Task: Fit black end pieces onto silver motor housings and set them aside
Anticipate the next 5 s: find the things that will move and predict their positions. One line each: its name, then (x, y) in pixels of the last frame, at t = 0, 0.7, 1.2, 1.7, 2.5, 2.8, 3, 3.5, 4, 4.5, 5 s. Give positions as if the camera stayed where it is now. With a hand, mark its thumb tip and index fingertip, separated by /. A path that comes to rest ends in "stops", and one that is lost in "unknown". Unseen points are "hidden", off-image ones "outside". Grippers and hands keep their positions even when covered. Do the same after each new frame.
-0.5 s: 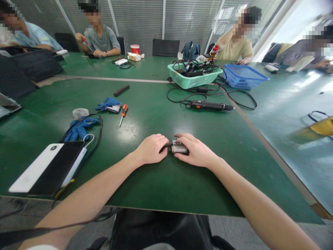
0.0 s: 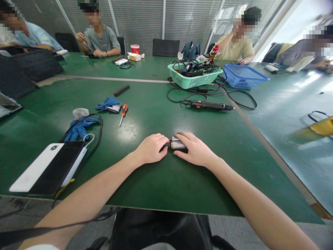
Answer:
silver motor housing: (176, 139) (176, 137) (177, 140) (177, 140) (177, 139) (177, 142) (177, 141) (175, 137) (173, 134) (174, 132) (174, 131)
left hand: (166, 148)/(167, 147) (173, 151)/(175, 144) (173, 152)/(175, 147) (173, 152)/(175, 146) (170, 153)/(175, 149) (170, 153)/(171, 146) (172, 155)/(173, 145) (171, 155)/(173, 148) (171, 154)/(173, 148) stops
right hand: (177, 152)/(174, 136) (177, 152)/(174, 135) (176, 152)/(174, 134) (177, 152)/(175, 139) (180, 138)/(176, 132) (180, 138)/(176, 135) (179, 144)/(174, 143) (180, 138)/(175, 132) stops

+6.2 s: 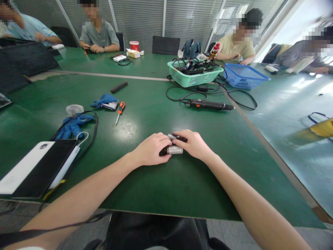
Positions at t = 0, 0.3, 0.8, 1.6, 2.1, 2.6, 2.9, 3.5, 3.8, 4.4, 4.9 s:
silver motor housing: (175, 150) (174, 149) (169, 133) (172, 135) stops
silver motor housing: (175, 138) (177, 138) (182, 145) (176, 149) stops
black end piece: (163, 151) (163, 149) (160, 135) (162, 144) (164, 151) stops
left hand: (169, 155)/(172, 147) (168, 153)/(170, 147) (165, 137)/(166, 132) (164, 147)/(165, 143) (168, 154)/(167, 150) stops
right hand: (174, 141)/(171, 136) (177, 139)/(174, 135) (186, 149)/(180, 144) (177, 154)/(171, 146) (174, 156)/(171, 150) stops

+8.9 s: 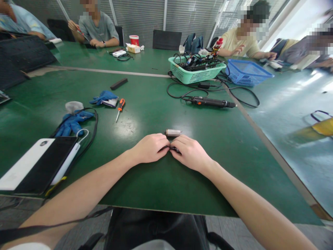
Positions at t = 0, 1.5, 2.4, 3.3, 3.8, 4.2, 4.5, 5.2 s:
silver motor housing: (176, 149) hidden hidden (178, 151) (185, 145) (190, 141) (216, 135) (221, 136)
right hand: (173, 149)/(171, 150) (224, 135)/(224, 138) (172, 154)/(171, 155) (174, 153)/(172, 149) (173, 153)/(170, 152) (187, 144)/(187, 143) (210, 131)/(212, 133) (214, 131)/(220, 128)

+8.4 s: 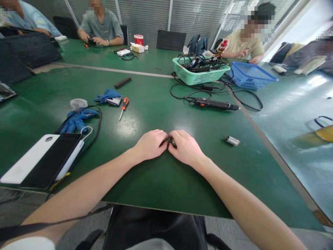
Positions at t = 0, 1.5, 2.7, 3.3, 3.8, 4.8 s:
silver motor housing: (173, 142) (173, 143) (174, 143) (173, 143) (173, 143) (180, 138)
right hand: (172, 143)/(171, 142) (172, 143)/(171, 143) (171, 143)/(170, 143) (171, 142)/(169, 144) (169, 143)/(169, 144) (179, 138)/(177, 139)

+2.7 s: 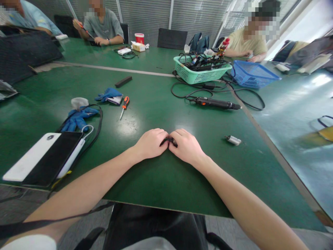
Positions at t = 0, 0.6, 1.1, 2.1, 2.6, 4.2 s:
silver motor housing: (174, 142) (174, 142) (173, 142) (181, 137) (211, 135) hidden
right hand: (172, 142)/(171, 142) (171, 141)/(170, 143) (170, 142)/(170, 143) (180, 137)/(178, 138) (208, 136)/(207, 135) unknown

